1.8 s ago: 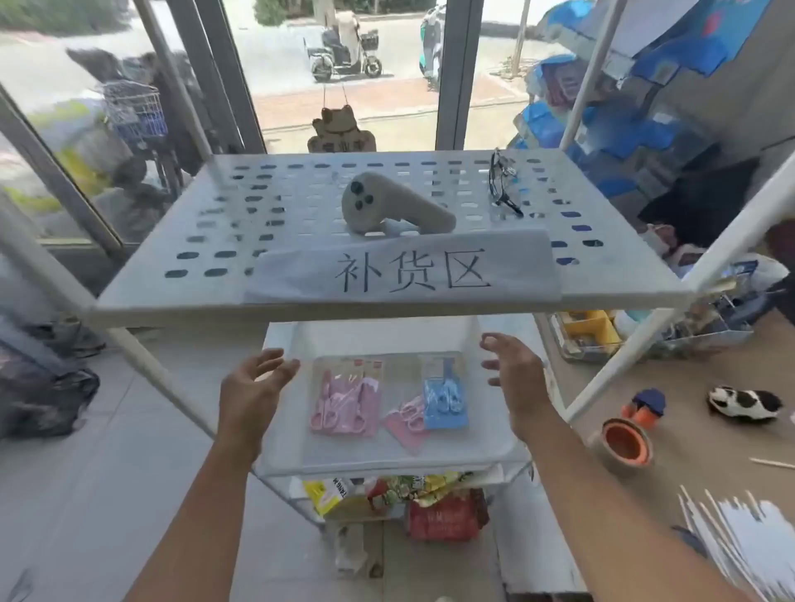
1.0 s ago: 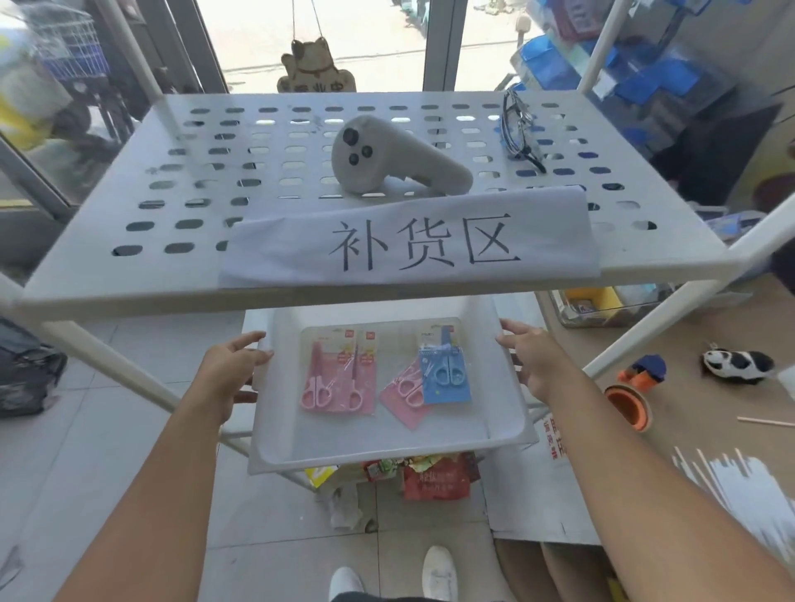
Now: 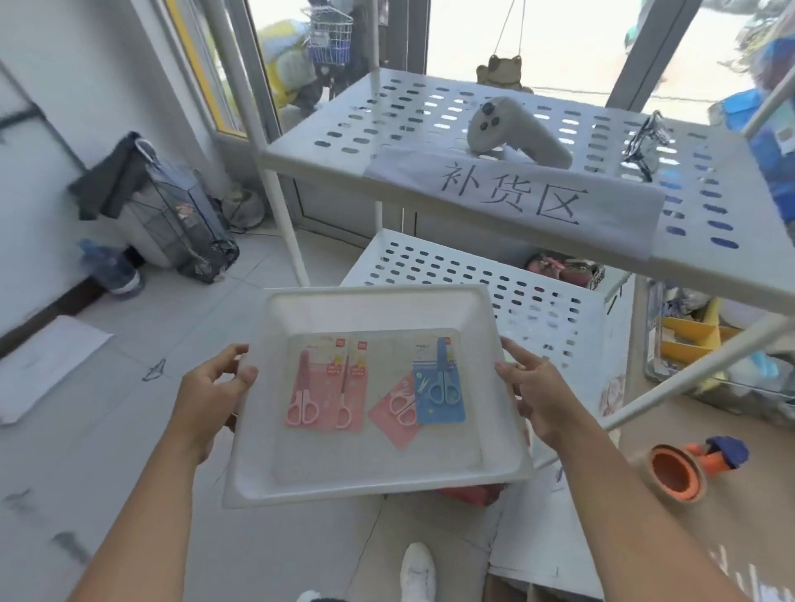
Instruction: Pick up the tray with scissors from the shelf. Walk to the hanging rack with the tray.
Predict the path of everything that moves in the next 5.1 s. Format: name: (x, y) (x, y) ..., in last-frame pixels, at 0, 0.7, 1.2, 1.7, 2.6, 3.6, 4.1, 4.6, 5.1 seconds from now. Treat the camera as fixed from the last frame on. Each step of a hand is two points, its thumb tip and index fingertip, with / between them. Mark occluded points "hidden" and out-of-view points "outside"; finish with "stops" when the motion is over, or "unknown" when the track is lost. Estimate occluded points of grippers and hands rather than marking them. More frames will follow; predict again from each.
white plastic tray: (378, 395) outside outside outside hidden hidden outside outside outside
left hand: (254, 365)/(256, 348) outside outside unknown
right hand: (498, 362)/(494, 334) (102, 489)/(98, 450) outside outside outside unknown

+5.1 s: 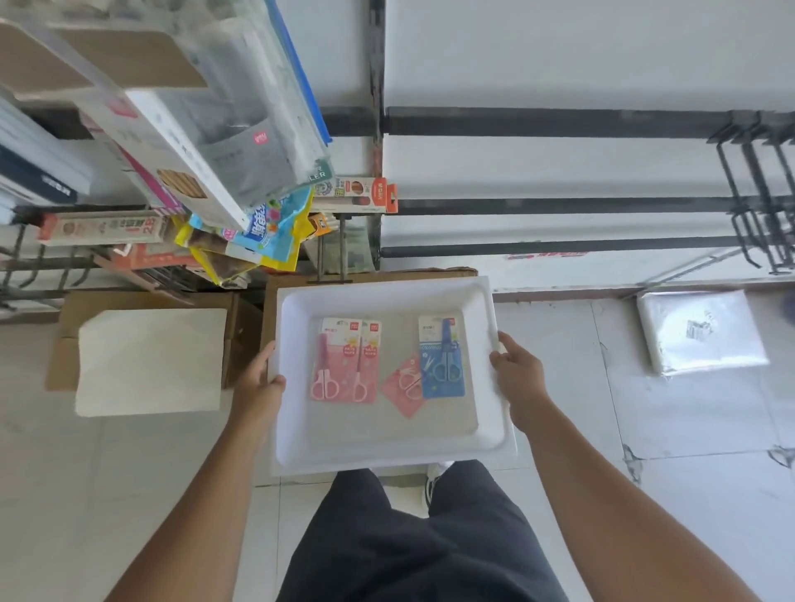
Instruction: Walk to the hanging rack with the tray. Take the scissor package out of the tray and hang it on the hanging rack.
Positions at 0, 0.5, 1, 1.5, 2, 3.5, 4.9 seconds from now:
white plastic tray: (389, 375) (385, 362) (407, 352) stops
pink scissors package: (335, 360) (335, 360) (338, 357) (349, 364) (361, 333) outside hidden
blue scissors package: (441, 356) (441, 356) (435, 351) (433, 346) (444, 327) hidden hidden
left hand: (280, 377)/(275, 342) (287, 344)/(282, 322) (342, 350)/(328, 333) (352, 363)/(324, 328) (356, 329)/(360, 317) unknown
right hand: (498, 356)/(498, 334) (481, 328)/(478, 312) (439, 357)/(444, 342) (430, 367)/(447, 339) (446, 348)/(444, 326) unknown

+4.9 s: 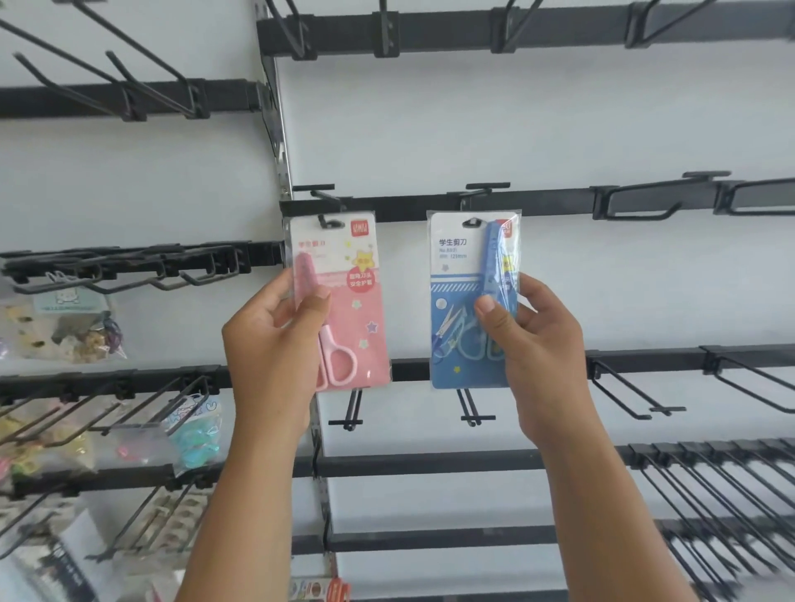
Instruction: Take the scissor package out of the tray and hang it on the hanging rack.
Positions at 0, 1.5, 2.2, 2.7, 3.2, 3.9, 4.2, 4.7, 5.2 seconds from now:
blue scissors package: (475, 299) (484, 306) (460, 287) stops
left hand: (322, 283)/(314, 258) (326, 293)/(327, 272) (323, 311)/(314, 294) (376, 432)/(358, 409) (333, 568)/(321, 539) outside outside outside outside
right hand: (481, 299)/(485, 279) (495, 291)/(517, 239) (492, 311)/(505, 279) (483, 418)/(482, 393) (375, 561)/(385, 523) outside outside outside outside

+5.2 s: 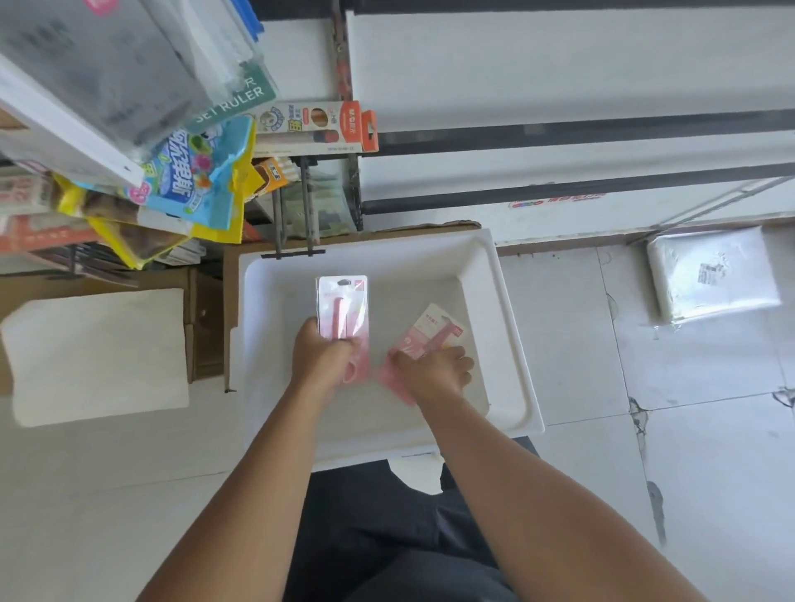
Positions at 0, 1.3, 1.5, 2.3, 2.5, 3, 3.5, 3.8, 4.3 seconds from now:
pink scissors package: (343, 326) (446, 316) (703, 308) hidden hidden hidden hidden hidden hidden
pink scissors package: (422, 349) (553, 286) outside hidden hidden hidden hidden hidden hidden
left hand: (354, 342)/(340, 327) (459, 323)/(455, 295) (708, 335)/(725, 281) unknown
right hand: (393, 353)/(451, 356) (564, 319)/(572, 314) outside unknown

